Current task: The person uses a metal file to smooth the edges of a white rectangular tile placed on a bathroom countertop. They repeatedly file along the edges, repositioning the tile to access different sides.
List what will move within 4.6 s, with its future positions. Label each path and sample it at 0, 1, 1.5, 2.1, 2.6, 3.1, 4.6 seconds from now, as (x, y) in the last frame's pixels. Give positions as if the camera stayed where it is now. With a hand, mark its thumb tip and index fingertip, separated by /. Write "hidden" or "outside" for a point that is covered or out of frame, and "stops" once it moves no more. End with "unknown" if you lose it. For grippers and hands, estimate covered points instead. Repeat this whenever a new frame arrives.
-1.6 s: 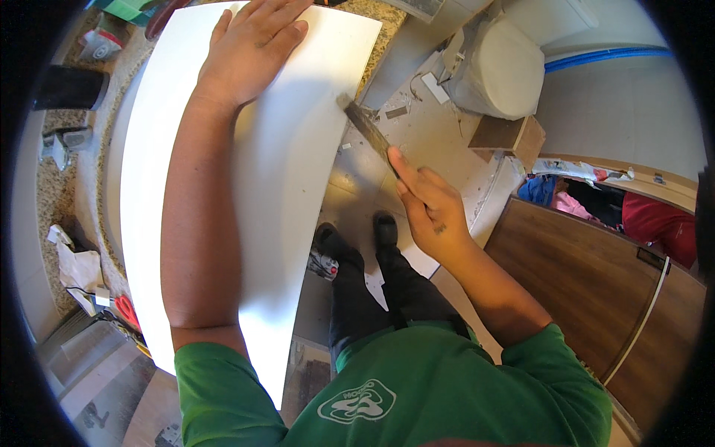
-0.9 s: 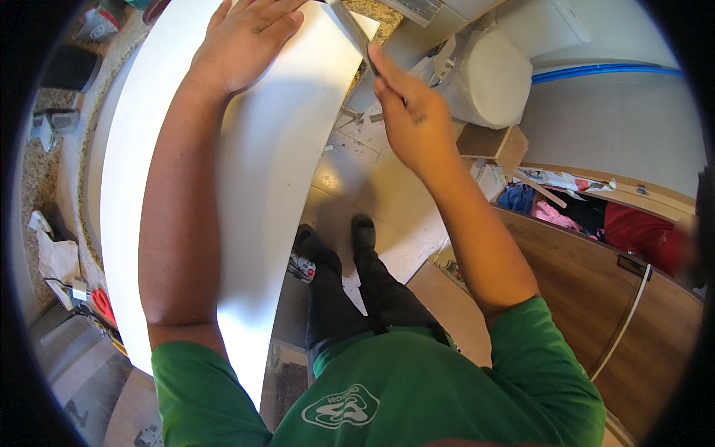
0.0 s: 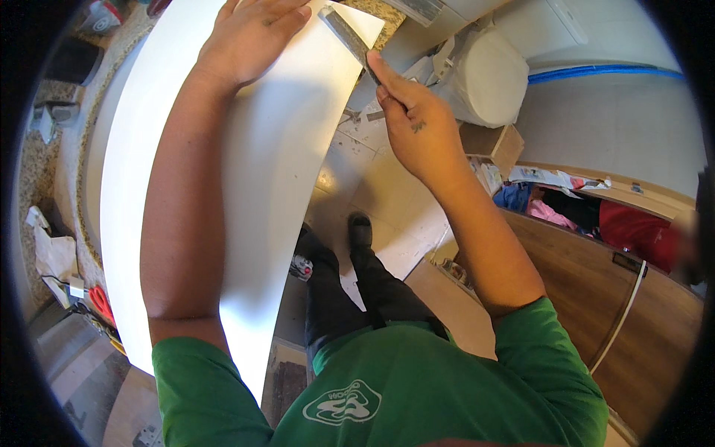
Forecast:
metal file with black handle: (374, 69) (403, 81) (351, 161) (346, 149) (344, 154) (400, 117) (397, 40)
left hand: (308, 4)/outside (293, 4)/outside outside (287, 1)/outside (292, 7)/outside stops
right hand: (386, 106)/(372, 66) (380, 61)/(399, 31) (302, 172)/(376, 110) (310, 132)/(313, 157) (311, 147)/(312, 163) (399, 126)/(404, 94) (397, 59)/(392, 25)

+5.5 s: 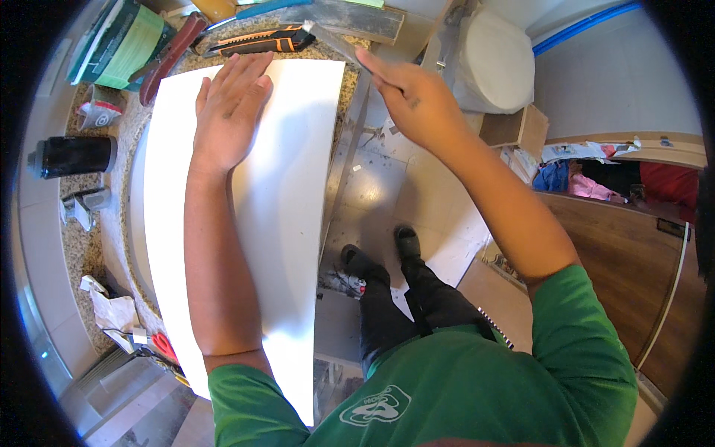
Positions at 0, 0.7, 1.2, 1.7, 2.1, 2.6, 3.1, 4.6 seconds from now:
metal file with black handle: (374, 69) (377, 64) (395, 75) (454, 200) (512, 273) (509, 266) (512, 259) (492, 233)
right hand: (390, 83)/(358, 55) (340, 57)/(346, 58) (366, 71)/(375, 78) (434, 203)/(434, 197) (507, 280)/(507, 275) (506, 276)/(505, 269) (509, 267)/(507, 262) (489, 243)/(486, 240)

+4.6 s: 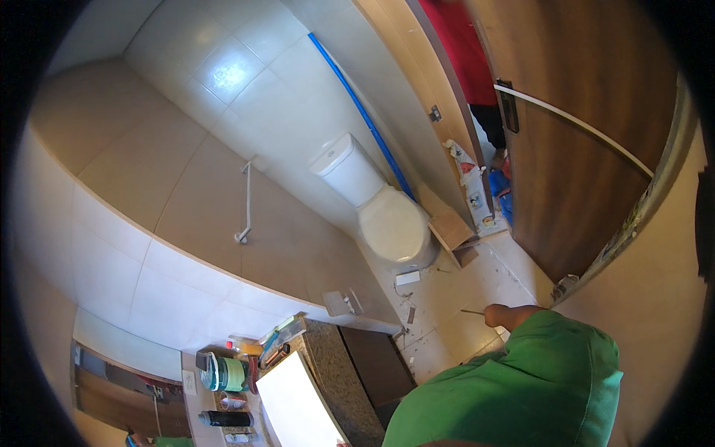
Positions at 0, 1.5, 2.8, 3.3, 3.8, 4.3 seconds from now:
metal file with black handle: (486, 314) (495, 310) (495, 308) (482, 302) (474, 325) (446, 339)
left hand: outside/(343, 439) (346, 418)/(319, 405) (370, 439)/(340, 434) outside (450, 419)/(456, 420) (467, 423)/(472, 421)
right hand: (490, 321)/(490, 322) (496, 319)/(498, 318) (502, 316)/(503, 313) (488, 309)/(488, 308) (474, 334)/(475, 334) (454, 347)/(454, 344)

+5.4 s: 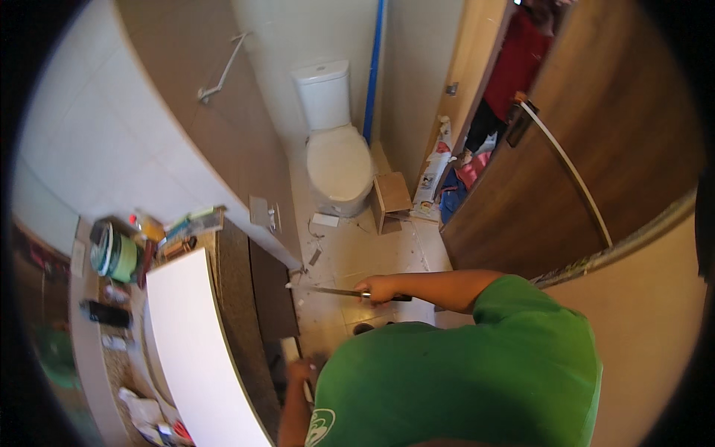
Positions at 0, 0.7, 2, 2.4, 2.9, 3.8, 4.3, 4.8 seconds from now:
metal file with black handle: (355, 294) (406, 293) (426, 289) (425, 280) (412, 269) (415, 269) (420, 276) (417, 279)
left hand: (313, 359)/(309, 362) (295, 372)/(299, 372) (248, 338)/(220, 320) (237, 320)/(215, 298) (264, 375)/(235, 360) (259, 358)/(228, 346) (246, 326)/(217, 309) (253, 351)/(224, 336)
right hand: (368, 308)/(363, 303) (397, 309)/(399, 315) (432, 307)/(433, 310) (427, 296)/(428, 296) (429, 285)/(430, 283) (427, 286)/(430, 284) (431, 289)/(434, 287) (423, 293)/(430, 293)

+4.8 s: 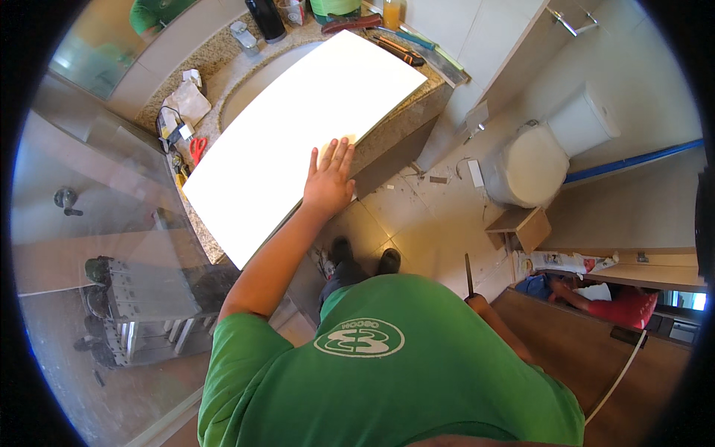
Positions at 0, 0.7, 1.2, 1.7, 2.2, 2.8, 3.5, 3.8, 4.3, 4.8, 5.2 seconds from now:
metal file with black handle: (471, 293) (469, 278) (427, 211) (360, 201) (368, 175) (391, 153) (453, 305) (461, 300) (464, 235) (462, 153) (449, 132)
left hand: (350, 180)/(350, 144) (359, 165)/(363, 132) (297, 102)/(286, 86) unknown
right hand: (461, 304)/(462, 310) (459, 289)/(462, 289) (422, 223)/(425, 225) (361, 211)/(368, 216) (367, 177)/(372, 189) (389, 155)/(391, 167) (443, 309)/(443, 307) (447, 315)/(450, 313) (461, 240)/(460, 244) (459, 159)/(457, 165) (448, 130)/(443, 128)

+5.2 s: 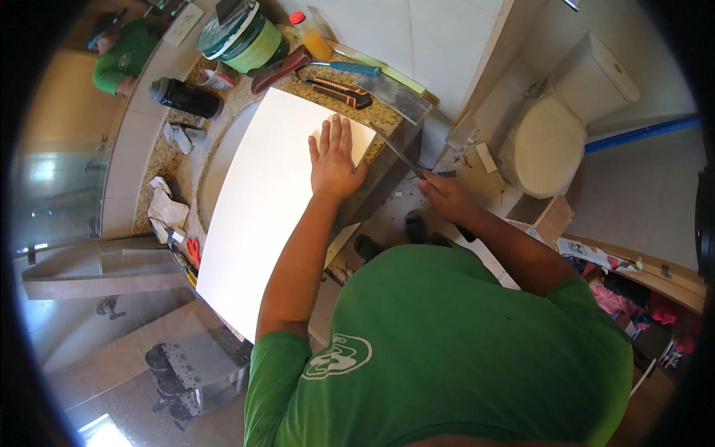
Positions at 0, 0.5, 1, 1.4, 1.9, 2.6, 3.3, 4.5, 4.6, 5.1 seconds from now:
metal file with black handle: (423, 179) (413, 169) (417, 144) (443, 145) (395, 122) (410, 139) (397, 153) (372, 234) (362, 258) (344, 279)
right hand: (419, 182)/(417, 171) (413, 178)/(414, 158) (416, 153)/(417, 141) (442, 158)/(440, 147) (393, 133)/(391, 117) (405, 148)/(400, 134) (398, 163)/(391, 149) (370, 240)/(366, 227) (356, 259)/(345, 237) (343, 281)/(331, 260)

